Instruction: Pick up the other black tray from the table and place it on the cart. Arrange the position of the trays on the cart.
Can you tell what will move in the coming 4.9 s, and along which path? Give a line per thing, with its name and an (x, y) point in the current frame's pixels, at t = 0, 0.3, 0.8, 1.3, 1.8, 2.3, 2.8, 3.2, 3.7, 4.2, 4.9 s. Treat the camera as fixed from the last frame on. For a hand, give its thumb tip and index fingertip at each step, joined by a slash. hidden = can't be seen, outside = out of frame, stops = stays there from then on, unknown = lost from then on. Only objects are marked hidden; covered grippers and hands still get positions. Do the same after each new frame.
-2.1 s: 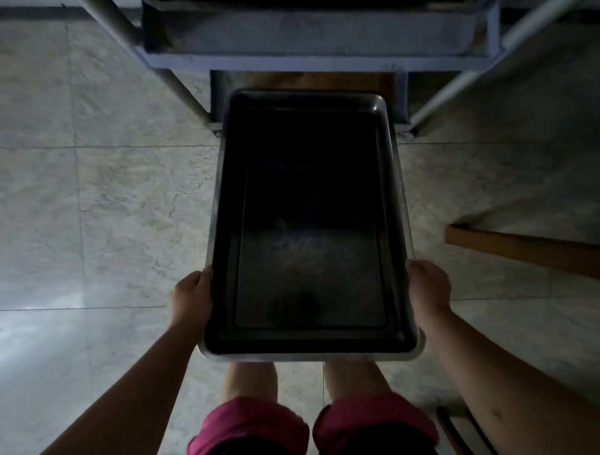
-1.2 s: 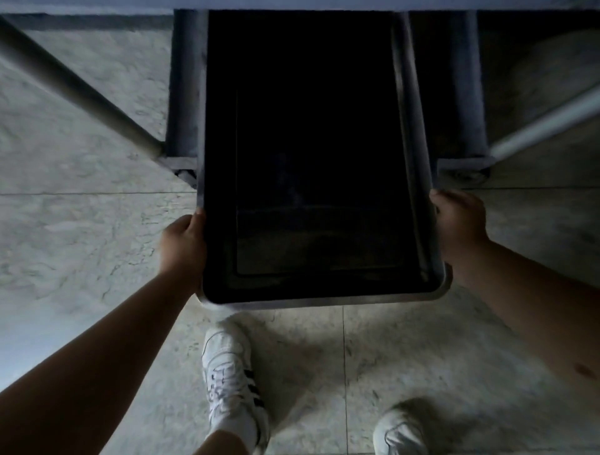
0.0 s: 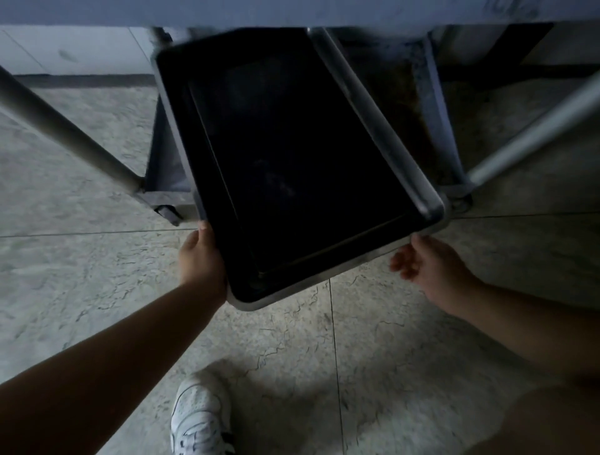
black metal tray: (286, 155) (292, 159) (271, 150) (279, 127) (284, 102) (292, 95) (296, 89) stops
left hand: (205, 218)/(228, 228) (230, 234)/(250, 234) (282, 240)/(294, 247) (278, 194)/(291, 198) (297, 165)/(297, 170) (317, 165)/(321, 173) (312, 156)/(311, 167) (310, 217)/(287, 163) (302, 259)/(272, 193) unknown
right hand: (411, 236)/(402, 253) (431, 219)/(426, 234) (432, 166)/(429, 174) (405, 215)/(404, 222) (434, 172)/(433, 179) (422, 175)/(424, 173) (386, 178)/(391, 190) (331, 233)/(344, 177) (322, 267)/(345, 197) unknown

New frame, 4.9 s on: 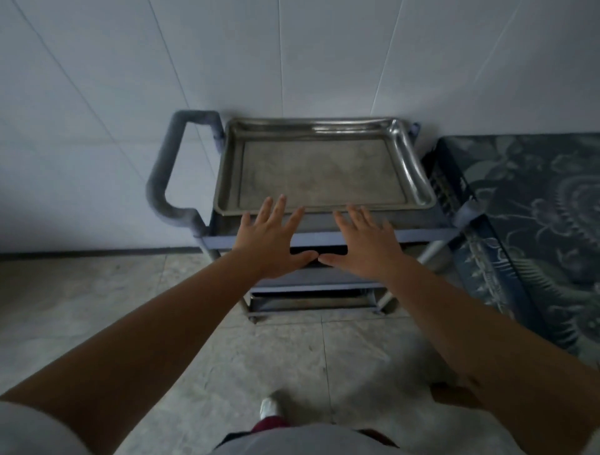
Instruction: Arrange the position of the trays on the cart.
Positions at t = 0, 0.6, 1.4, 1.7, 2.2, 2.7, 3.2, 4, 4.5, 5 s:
shiny steel tray: (321, 167) (321, 167) (321, 174) (320, 180) (316, 181) (316, 181) (316, 181) (319, 179) (320, 194) hidden
left hand: (317, 252)/(300, 202) (313, 223)/(296, 184) (295, 239)/(293, 226) (300, 249)/(292, 230) (295, 271)/(289, 224) (262, 271)/(280, 248) (264, 260)/(281, 247) (276, 257)/(274, 243) (296, 301)/(285, 269) (295, 292)/(289, 260)
right hand: (318, 256)/(336, 208) (336, 222)/(347, 181) (363, 233)/(358, 227) (360, 246)/(356, 234) (348, 268)/(356, 221) (346, 266)/(353, 223) (341, 260)/(352, 215) (351, 232)/(355, 225) (329, 301)/(334, 267) (327, 292)/(328, 258)

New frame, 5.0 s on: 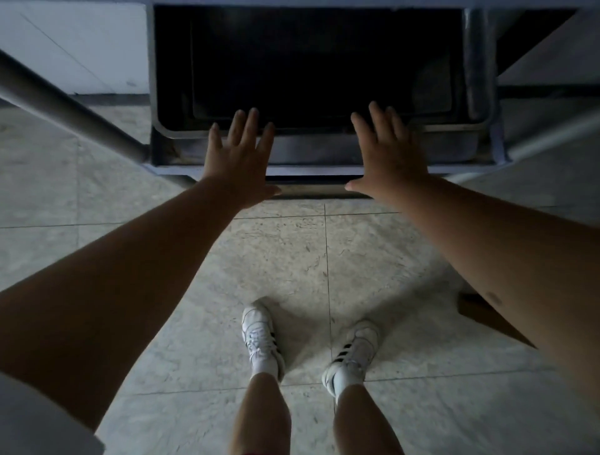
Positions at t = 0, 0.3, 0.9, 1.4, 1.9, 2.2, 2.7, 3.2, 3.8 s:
black metal tray: (314, 180) (314, 180) (314, 180) (314, 180) (314, 180) (314, 180) (314, 180) (302, 182) (301, 192)
black metal tray: (323, 61) (317, 62) (318, 94) (319, 98) (316, 122) (316, 122) hidden hidden hidden
left hand: (282, 188)/(267, 117) (274, 172)/(267, 124) (253, 165)/(259, 156) (251, 165)/(260, 161) (278, 234)/(259, 189) (280, 236)/(267, 198) (281, 207)/(272, 170) (277, 204)/(269, 187) (277, 204)/(267, 198)
right hand: (348, 189)/(358, 115) (359, 175)/(361, 129) (371, 165)/(362, 162) (376, 166)/(364, 164) (329, 246)/(329, 211) (333, 239)/(339, 206) (323, 208)/(326, 173) (323, 205)/(326, 188) (325, 204)/(328, 198)

